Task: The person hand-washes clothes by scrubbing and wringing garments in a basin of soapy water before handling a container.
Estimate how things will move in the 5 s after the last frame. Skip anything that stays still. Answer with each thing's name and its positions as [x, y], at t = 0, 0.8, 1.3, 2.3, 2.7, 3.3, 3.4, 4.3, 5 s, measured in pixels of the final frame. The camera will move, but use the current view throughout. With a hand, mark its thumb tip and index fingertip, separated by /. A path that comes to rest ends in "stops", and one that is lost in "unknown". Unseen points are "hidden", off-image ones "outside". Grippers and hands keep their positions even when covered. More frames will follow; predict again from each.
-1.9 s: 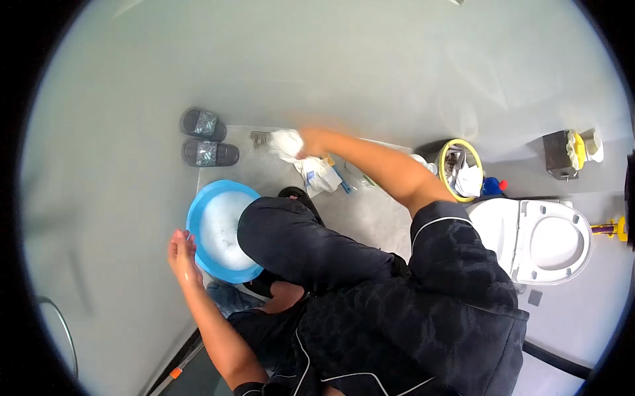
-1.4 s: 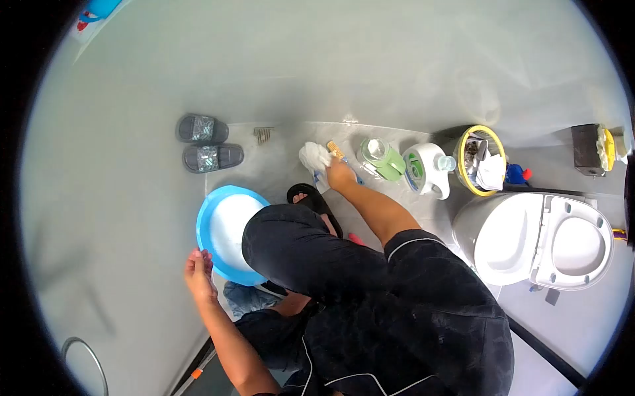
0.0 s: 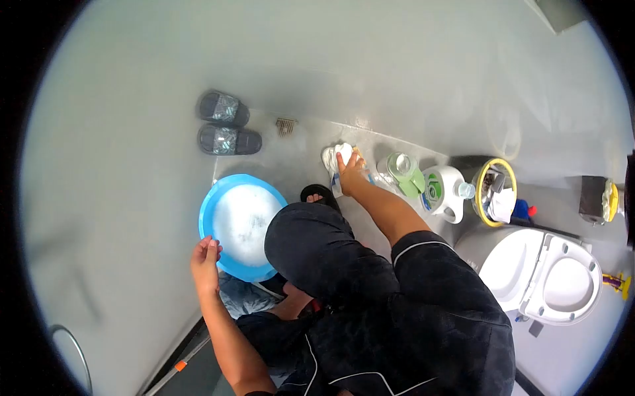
light blue jeans: [241, 295] [269, 308] [277, 308] [237, 277] stops
black garment: hidden [320, 355] [313, 352] [300, 346] [288, 375] hidden hidden hidden hidden
left hand: [212, 240]/[211, 237] [277, 333]/[260, 338] [306, 343]/[297, 348] [308, 353]/[308, 354] [282, 388]/[287, 385] [211, 373]/[205, 368] [188, 351]/[180, 344] [357, 164]/[340, 142] [206, 173]/[202, 185]
right hand: [349, 188]/[340, 152] [214, 220]/[210, 202] [204, 211]/[208, 206] [219, 210]/[223, 205] [219, 212]/[224, 209] [236, 199]/[233, 187] [339, 207]/[337, 198] [452, 295]/[452, 292] [458, 289]/[462, 283]

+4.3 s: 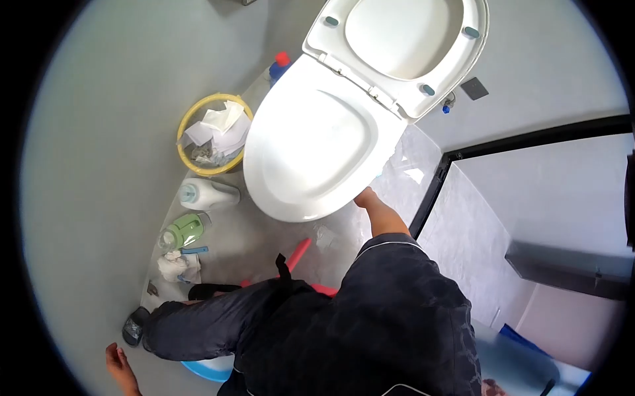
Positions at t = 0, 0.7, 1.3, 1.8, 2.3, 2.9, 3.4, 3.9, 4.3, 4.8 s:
mint green underwear: hidden hidden hidden [151, 322] outside outside outside outside outside outside
left hand: [117, 348]/[113, 343] [128, 386]/[132, 389] [129, 306]/[125, 301] [175, 329]/[155, 310] outside outside outside outside outside outside
right hand: [356, 194]/[356, 188] [353, 182]/[353, 171] [334, 202]/[336, 190] [170, 331]/[156, 328] [119, 382]/[116, 385] outside outside outside outside outside

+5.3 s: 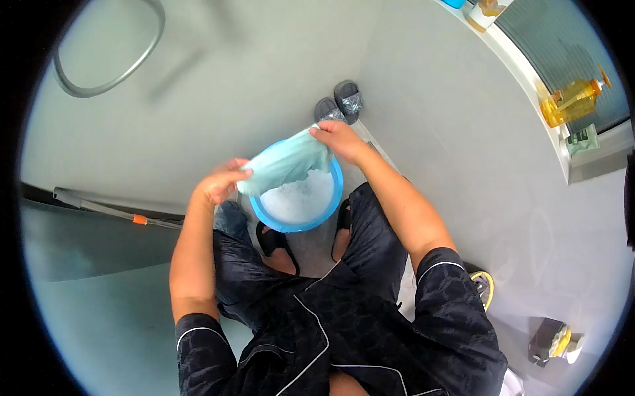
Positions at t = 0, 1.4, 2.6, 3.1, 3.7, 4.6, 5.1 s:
mint green underwear: [286, 162] [277, 149] [282, 169] [299, 173] [289, 160] [296, 195] [289, 175]
left hand: [250, 170]/[252, 163] [250, 129]/[252, 110] [241, 184]/[239, 187] [282, 187]/[281, 177] [263, 169]/[265, 169] [287, 191]/[280, 194] [279, 180]/[276, 178]
right hand: [310, 132]/[309, 140] [318, 147]/[324, 144] [302, 143]/[303, 143] [290, 147]/[285, 147] [307, 131]/[312, 133] [315, 189]/[312, 186] [304, 162]/[304, 163]

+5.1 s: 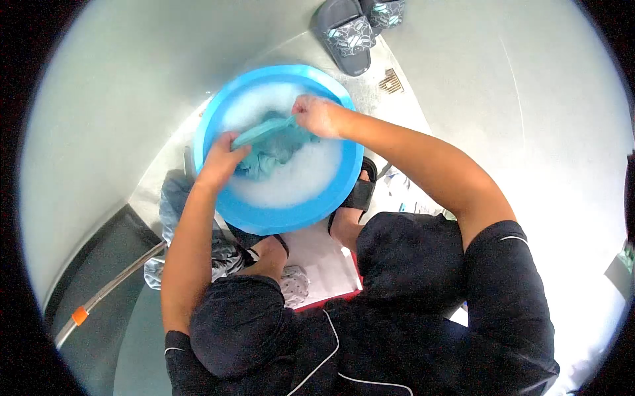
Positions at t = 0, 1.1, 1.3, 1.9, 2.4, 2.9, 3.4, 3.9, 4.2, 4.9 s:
mint green underwear: [268, 144] [266, 146] [270, 143] [281, 142] [335, 150] [290, 149] [296, 146] [517, 284] stops
green detergent bottle: [451, 216] [451, 216] [451, 216] [451, 216] [451, 216] [451, 216] [444, 220] [459, 236] [487, 242] [489, 202]
left hand: [248, 149]/[242, 138] [233, 152]/[230, 148] [231, 150]/[231, 149] [240, 130]/[248, 135] [260, 150]/[253, 144] [251, 150]/[240, 143] [254, 152]/[241, 136] [446, 175]/[466, 143] [486, 245]/[511, 229] [475, 218]/[504, 167]
right hand: [296, 117]/[295, 114] [302, 169]/[300, 165] [302, 156]/[298, 152] [308, 130]/[310, 125] [363, 152]/[363, 135] [434, 239]/[442, 236] [438, 231]/[442, 232] [455, 246]/[454, 246] [472, 249]/[473, 245] [484, 222]/[483, 219]

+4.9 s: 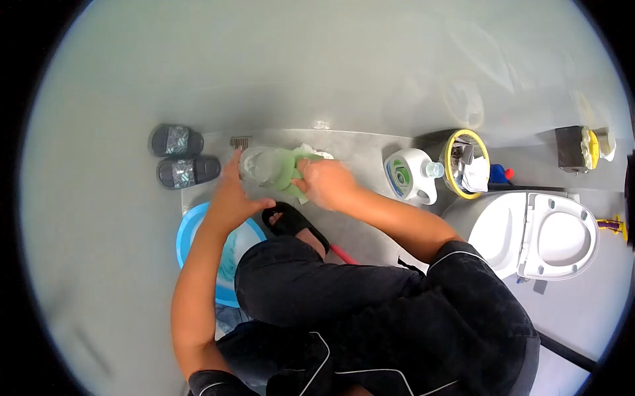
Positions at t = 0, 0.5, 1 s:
green detergent bottle: [281, 170] [274, 190] [276, 196]
left hand: [269, 202]/[245, 153] [259, 208]/[256, 181] [262, 205]/[256, 183]
right hand: [298, 182]/[308, 174] [281, 203]/[287, 194] [285, 206]/[289, 194]

